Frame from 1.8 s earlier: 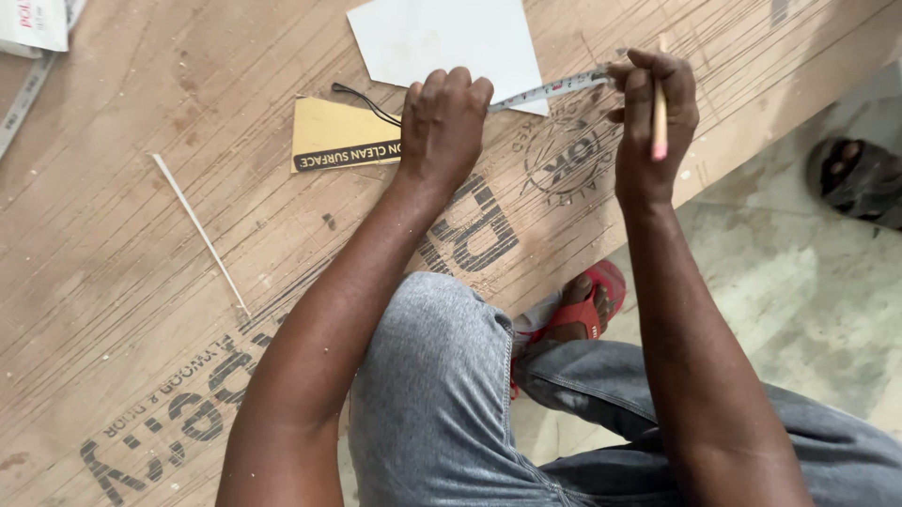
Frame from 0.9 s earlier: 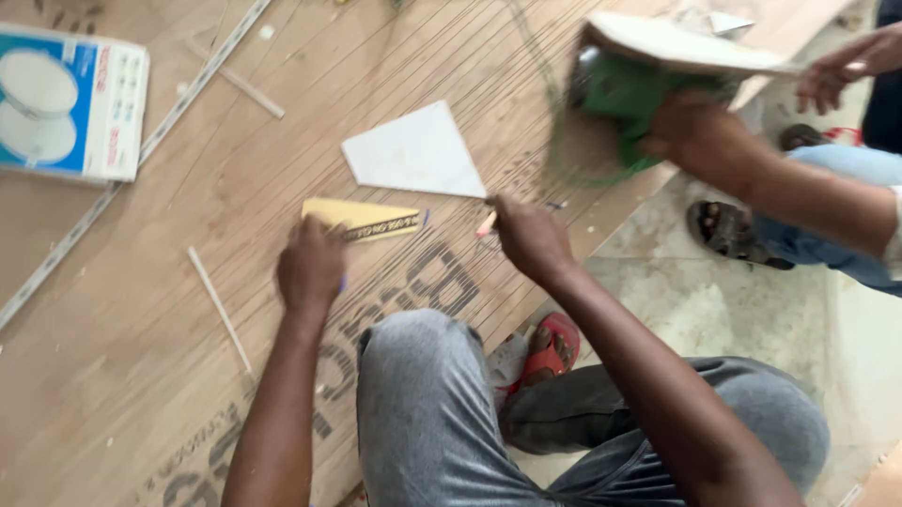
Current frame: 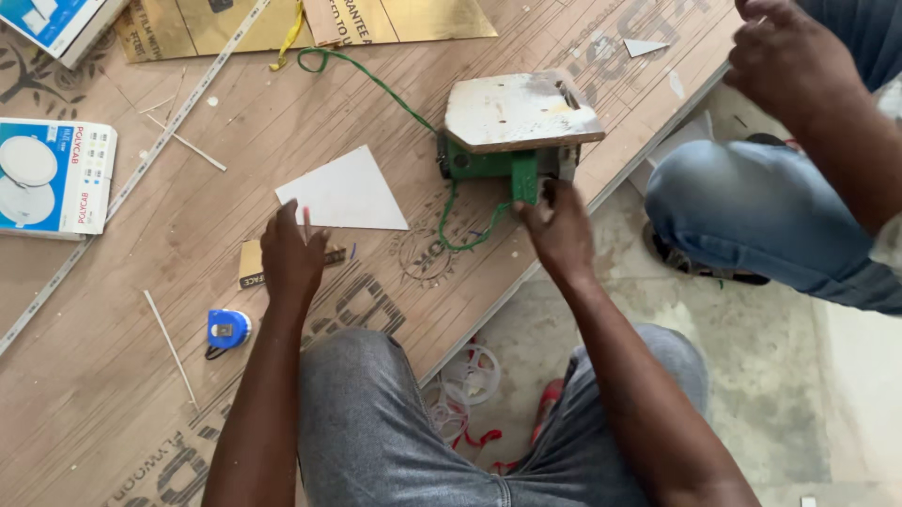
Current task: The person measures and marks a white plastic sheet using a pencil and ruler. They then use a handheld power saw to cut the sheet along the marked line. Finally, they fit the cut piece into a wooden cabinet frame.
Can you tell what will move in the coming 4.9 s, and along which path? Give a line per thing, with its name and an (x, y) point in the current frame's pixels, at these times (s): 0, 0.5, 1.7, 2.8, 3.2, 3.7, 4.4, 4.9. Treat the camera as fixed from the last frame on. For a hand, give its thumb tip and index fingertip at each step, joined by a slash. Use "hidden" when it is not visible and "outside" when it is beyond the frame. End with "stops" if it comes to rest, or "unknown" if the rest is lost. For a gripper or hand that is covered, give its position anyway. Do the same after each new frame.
green power saw with white base board: (519, 134) (523, 130) (551, 99) (512, 140) (514, 140) (474, 169) (465, 175) (480, 151)
left hand: (327, 224)/(292, 200) (458, 107)/(435, 129) (476, 107)/(469, 104) (477, 76)/(466, 60) (482, 73)/(473, 61) (487, 60)/(477, 67) (488, 66)/(486, 78) (470, 77)/(461, 59)
right hand: (518, 202)/(541, 190) (501, 216)/(526, 189) (623, 101)/(637, 121) (749, 38)/(705, 6) (571, 22)/outside (514, 185)/(505, 174) (505, 193)/(500, 173) (563, 123)/(558, 117)

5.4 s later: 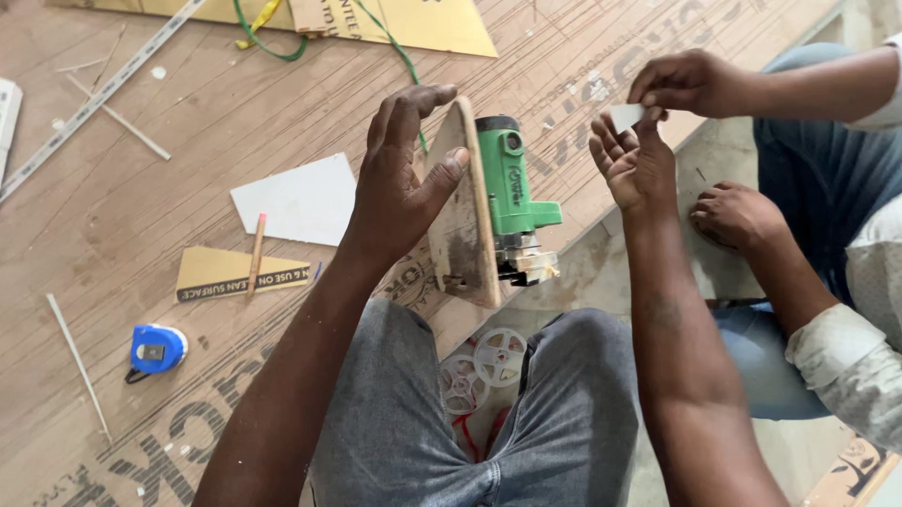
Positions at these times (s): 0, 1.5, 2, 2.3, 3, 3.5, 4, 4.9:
green power saw with white base board: (490, 200) (457, 270) (463, 279) (458, 265) (445, 258) (431, 263) stops
small white triangular offcut: (626, 117) (474, 218) (482, 213) (485, 216) (487, 223) stops
left hand: (461, 157)/(449, 96) (437, 255)/(448, 233) (472, 283)/(449, 245) (470, 283)/(447, 249) stops
right hand: (655, 115)/(626, 120) (493, 303)/(512, 248) (502, 301)/(515, 245) (495, 296)/(520, 250) (479, 298)/(499, 254) (467, 307)/(487, 257) (465, 305)/(483, 259) (468, 299)/(485, 257)

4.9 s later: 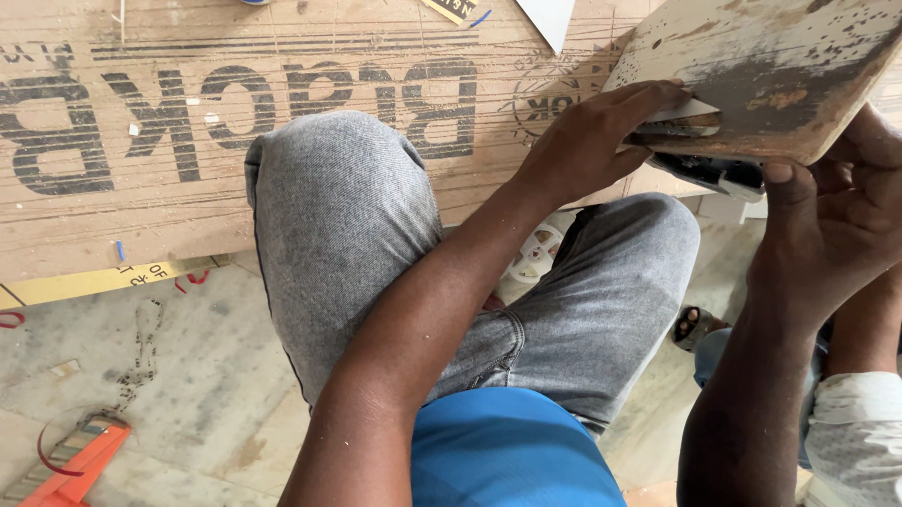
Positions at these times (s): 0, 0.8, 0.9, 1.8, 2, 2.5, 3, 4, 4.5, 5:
green power saw with white base board: (747, 85) (757, 80) (752, 81) (748, 84) (746, 84) (749, 83) (749, 71) (771, 74) (771, 61) (783, 63)
left hand: (650, 156)/(679, 91) (645, 156)/(682, 94) (645, 156)/(682, 93) (646, 158)/(680, 90) (646, 159)/(682, 89) (642, 161)/(681, 89) (660, 160)/(683, 92) (653, 155)/(681, 88) (653, 151)/(689, 85) (700, 160)/(703, 102)
right hand: (765, 156)/(825, 119) (868, 103)/(858, 107) (829, 109)/(826, 113) (851, 130)/(808, 135) (845, 131)/(813, 129) (837, 133)/(808, 127) (844, 127)/(802, 127) (852, 141)/(832, 127) (846, 126)/(812, 122) (832, 132)/(802, 125)

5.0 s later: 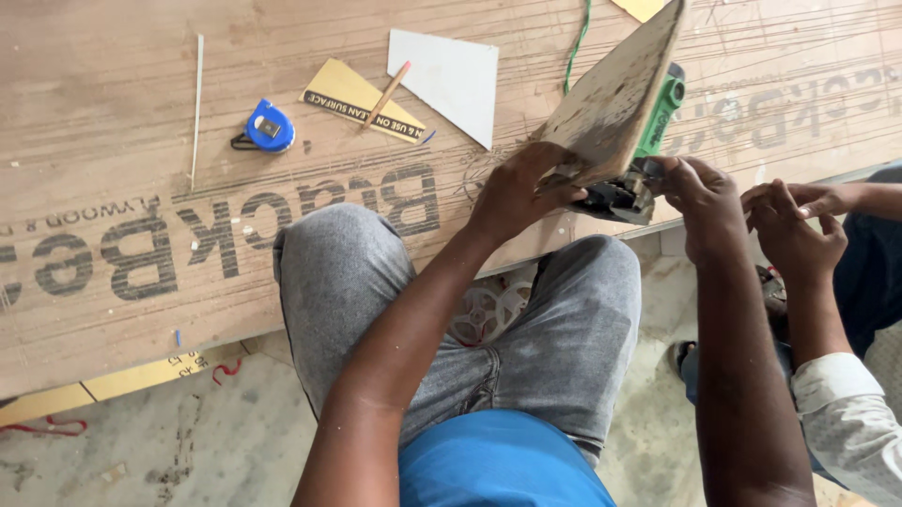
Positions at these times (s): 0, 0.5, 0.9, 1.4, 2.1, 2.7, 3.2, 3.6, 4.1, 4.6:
green power saw with white base board: (627, 127) (638, 132) (665, 131) (714, 112) (663, 84) (714, 46) (765, 117) (741, 129) (724, 130) (724, 128)
left hand: (581, 195)/(570, 158) (602, 121)/(567, 80) (644, 139)/(640, 59) (659, 129)/(689, 20) outside (605, 58)/(605, 45) (858, 99)/(853, 91) (513, 34)/outside (420, 95)/(423, 24) (403, 110)/(384, 79)
right hand: (675, 163)/(659, 163) (673, 159)/(654, 164) (671, 161)/(666, 174) (681, 181)/(670, 178) (662, 167)/(658, 154) (697, 143)/(676, 136) (694, 183)/(693, 172) (703, 187)/(700, 176) (702, 206)/(693, 195) (513, 140)/(533, 120)

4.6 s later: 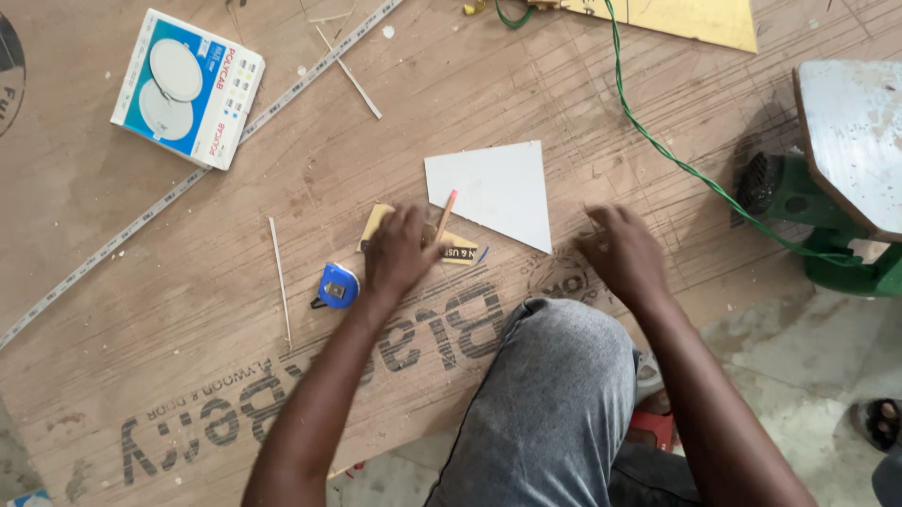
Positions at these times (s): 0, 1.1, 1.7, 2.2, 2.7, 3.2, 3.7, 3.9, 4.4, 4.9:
pencil with pink end: (444, 218) (516, 69) (512, 66) (507, 70) (510, 84) stops
white four-sided plastic sheet: (493, 190) outside outside outside stops
green power saw with white base board: (839, 172) (839, 172) (839, 172) (839, 172) (839, 172) (839, 172) (839, 172) (877, 169) (861, 178) outside
left hand: (448, 245)/(423, 219) (492, 74)/(494, 56) (495, 68)/(493, 39) (488, 70)/(483, 42) (481, 104)/(484, 58) outside outside outside outside outside
right hand: (571, 246)/(591, 214) outside outside (760, 88)/(760, 79) outside (808, 104)/(807, 100) outside outside outside outside

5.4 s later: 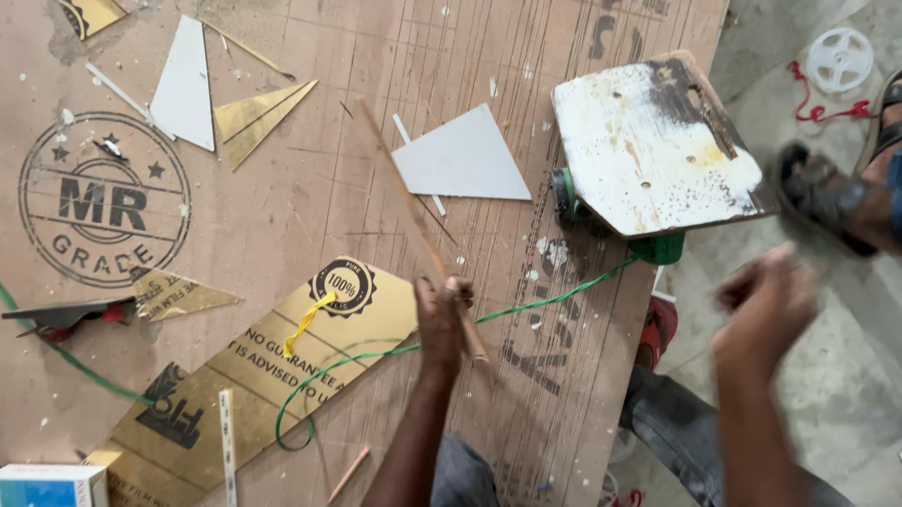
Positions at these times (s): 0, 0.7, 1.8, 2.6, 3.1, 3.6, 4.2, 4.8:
white four-sided plastic sheet: (462, 159) (468, 155) (442, 213) (459, 202) stops
flat wooden strip: (420, 228) (482, 159) (464, 191) (462, 209) (463, 204) stops
left hand: (453, 278)/(442, 267) (462, 192)/(434, 135) (459, 230)/(420, 183) (472, 241)/(441, 182) (473, 234)/(446, 185) stops
right hand: (787, 247)/(758, 276) (532, 245)/(536, 228) (516, 290)/(539, 262) (523, 305)/(535, 270) (524, 302)/(537, 266) stops

